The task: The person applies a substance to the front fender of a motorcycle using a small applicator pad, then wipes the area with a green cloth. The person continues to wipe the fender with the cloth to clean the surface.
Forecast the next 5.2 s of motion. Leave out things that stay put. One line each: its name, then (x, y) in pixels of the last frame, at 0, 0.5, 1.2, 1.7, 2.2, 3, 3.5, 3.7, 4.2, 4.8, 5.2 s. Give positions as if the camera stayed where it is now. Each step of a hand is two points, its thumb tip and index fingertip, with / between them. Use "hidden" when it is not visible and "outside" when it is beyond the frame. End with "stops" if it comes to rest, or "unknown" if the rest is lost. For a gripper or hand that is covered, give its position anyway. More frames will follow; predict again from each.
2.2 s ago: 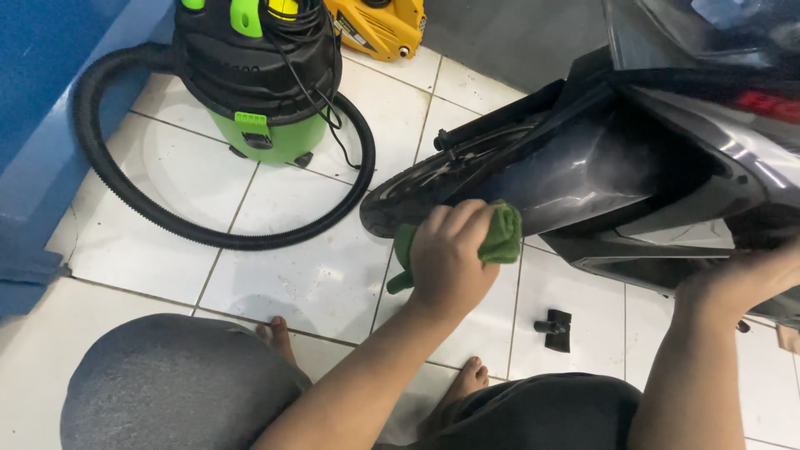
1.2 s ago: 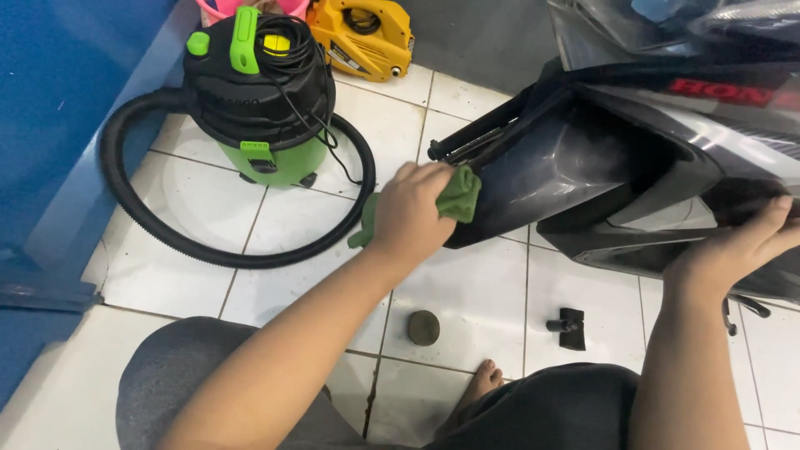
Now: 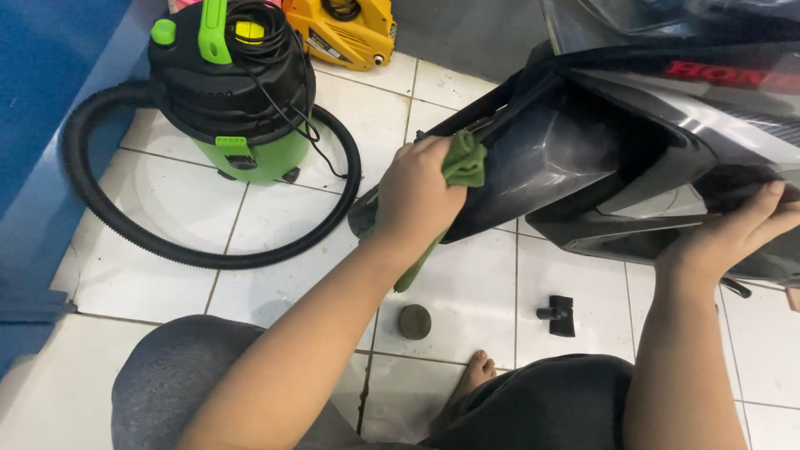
green cloth: (460, 165) (469, 168) (479, 196) (485, 187) (485, 189) (482, 202) (464, 192) (467, 173) (476, 190) (514, 227) (496, 221)
left hand: (453, 181)/(460, 156) (460, 183)/(469, 160) (464, 196)/(482, 166) (475, 197)/(482, 165) (475, 201)/(478, 165) (469, 206)/(480, 173) (452, 198)/(463, 163) (460, 186)/(465, 153) (473, 204)/(467, 165) (478, 255)/(500, 198) (436, 186)/(439, 186)
right hand: (779, 191)/(798, 179) (777, 192)/(788, 177) (779, 190)/outside (781, 193)/(780, 179) (773, 191)/(779, 180) (780, 192)/(797, 183) (777, 192)/(799, 184) (771, 192)/(758, 185) (673, 214)/(726, 204) (498, 223)/(529, 199) (496, 222)/(505, 204)

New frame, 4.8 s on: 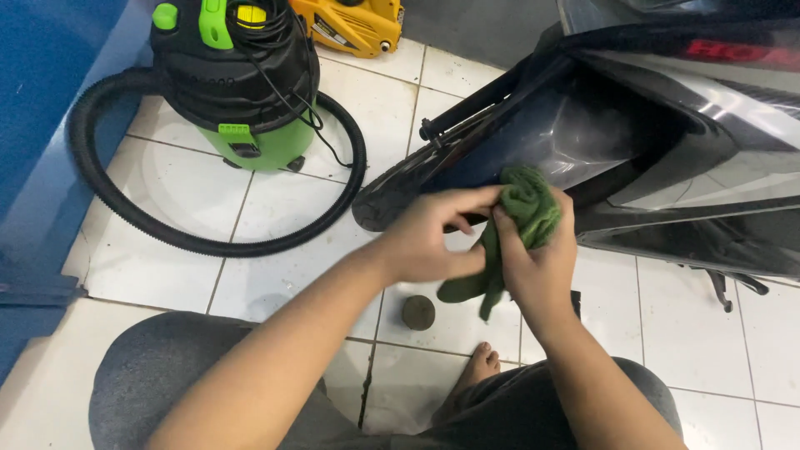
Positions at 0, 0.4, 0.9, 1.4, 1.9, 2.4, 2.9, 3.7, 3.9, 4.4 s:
green cloth: (520, 219) (502, 213) (490, 222) (475, 220) (500, 223) (484, 236) (489, 219) (506, 213) (488, 234) (496, 211)
left hand: (482, 247)/(506, 189) (440, 176)/(444, 176) (435, 180)/(436, 187) stops
right hand: (504, 214)/(536, 190) (502, 214)/(511, 195) (494, 222)/(502, 217) (480, 223)/(488, 220) (498, 223)/(499, 215) (491, 232)/(486, 215) (490, 219)/(490, 199) (497, 218)/(503, 200) (492, 229)/(492, 214) (493, 214)/(496, 194)

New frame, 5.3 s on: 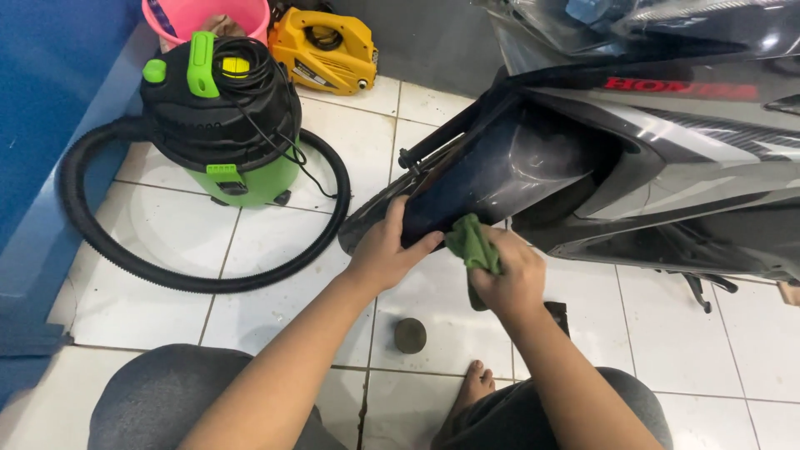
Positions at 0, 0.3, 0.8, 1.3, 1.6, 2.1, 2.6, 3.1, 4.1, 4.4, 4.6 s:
green cloth: (472, 246) (492, 236) (463, 239) (492, 227) (473, 234) (494, 233) (497, 238) (478, 232) (501, 239) (520, 225) (479, 227)
left hand: (439, 237)/(413, 206) (438, 235)/(414, 210) (438, 232)/(410, 211) (462, 260)/(427, 176) (467, 258)/(429, 178) (464, 256)/(427, 187) (460, 253)/(421, 195) stops
right hand: (474, 244)/(477, 230) (483, 234)/(490, 222) (466, 236)/(472, 225) (485, 227)/(493, 215) (469, 230)/(477, 221) (488, 229)/(498, 222) (491, 233)/(497, 228) (479, 230)/(488, 221) (493, 236)/(504, 226) (505, 226)/(519, 212) (478, 226)/(488, 215)

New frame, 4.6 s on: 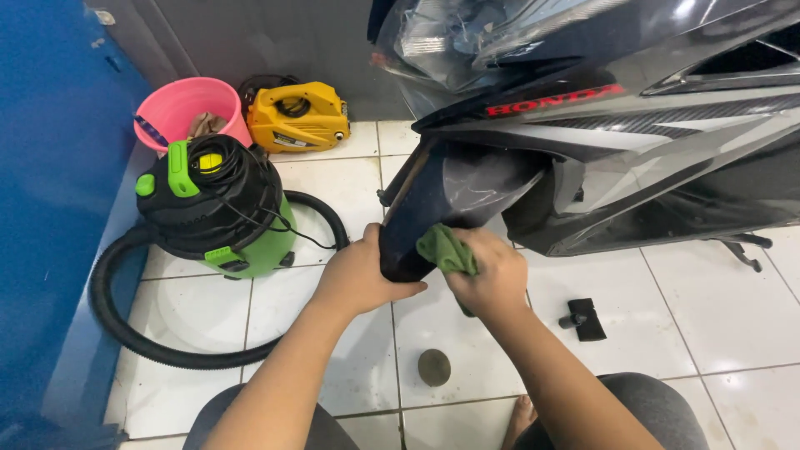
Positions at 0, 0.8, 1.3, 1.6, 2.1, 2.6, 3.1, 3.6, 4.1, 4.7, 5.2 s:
green cloth: (446, 252) (459, 243) (493, 234) (475, 236) (493, 238) (464, 257) (469, 245) (501, 231) (494, 247) (499, 231) (504, 233)
right hand: (446, 252)/(451, 239) (456, 248)/(464, 236) (477, 235)/(492, 222) (465, 239)/(476, 228) (480, 243)/(492, 230) (465, 256)/(474, 245) (465, 247)/(474, 233) (486, 230)/(500, 220) (480, 246)/(495, 232) (485, 232)/(498, 220) (484, 235)/(500, 222)

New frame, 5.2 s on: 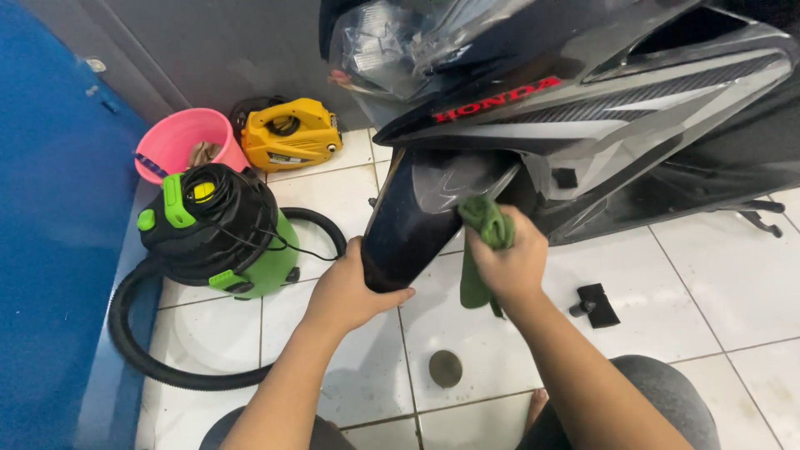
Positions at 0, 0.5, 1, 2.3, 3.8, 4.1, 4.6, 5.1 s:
green cloth: (485, 230) (461, 254) (447, 259) (462, 253) (427, 280) (420, 294) (429, 282) (425, 287)
left hand: (411, 293)/(364, 243) (409, 292)/(363, 244) (409, 293)/(363, 242) (408, 297)/(357, 221) (405, 294)/(361, 222) (404, 304)/(357, 222) (371, 262)/(353, 223) (377, 260)/(357, 220)
right hand: (466, 234)/(480, 219) (452, 254)/(463, 241) (444, 262)/(450, 236) (452, 240)/(458, 236) (422, 267)/(431, 259) (411, 282)/(420, 273) (422, 272)/(429, 263) (419, 274)/(428, 263)

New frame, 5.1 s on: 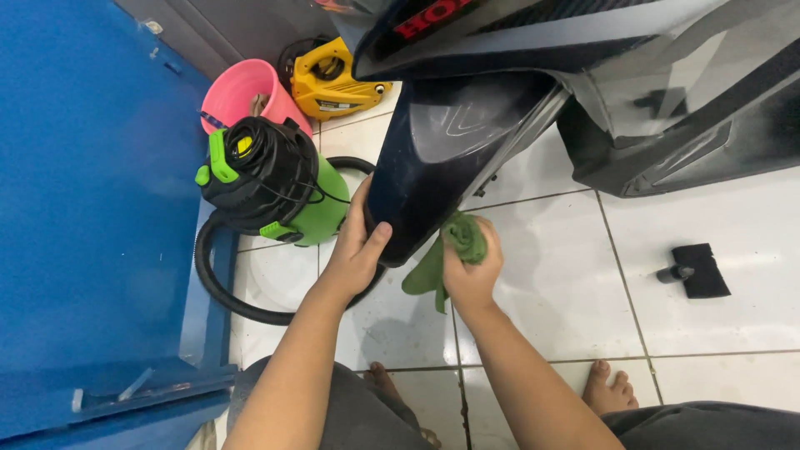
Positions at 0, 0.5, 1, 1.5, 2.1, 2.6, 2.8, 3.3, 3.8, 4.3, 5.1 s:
green cloth: (455, 246) (445, 247) (441, 258) (428, 274) (438, 258) (437, 263) (450, 252) (478, 232) (470, 231) (466, 238) (497, 209)
left hand: (387, 218)/(372, 172) (391, 221)/(376, 175) (392, 219)/(375, 173) (388, 216)/(373, 172) (389, 219)/(375, 173) (390, 219)/(376, 175) (391, 219)/(376, 175) (391, 221)/(375, 177) (404, 229)/(377, 176) stops
right hand: (448, 231)/(459, 220) (429, 254)/(463, 215) (439, 244)/(463, 232) (425, 256)/(441, 250) (442, 242)/(457, 238) (450, 235)/(463, 240) (461, 219)/(474, 224) (488, 193)/(501, 201) (485, 196)/(496, 205) (483, 197)/(495, 204) (516, 156)/(524, 169)

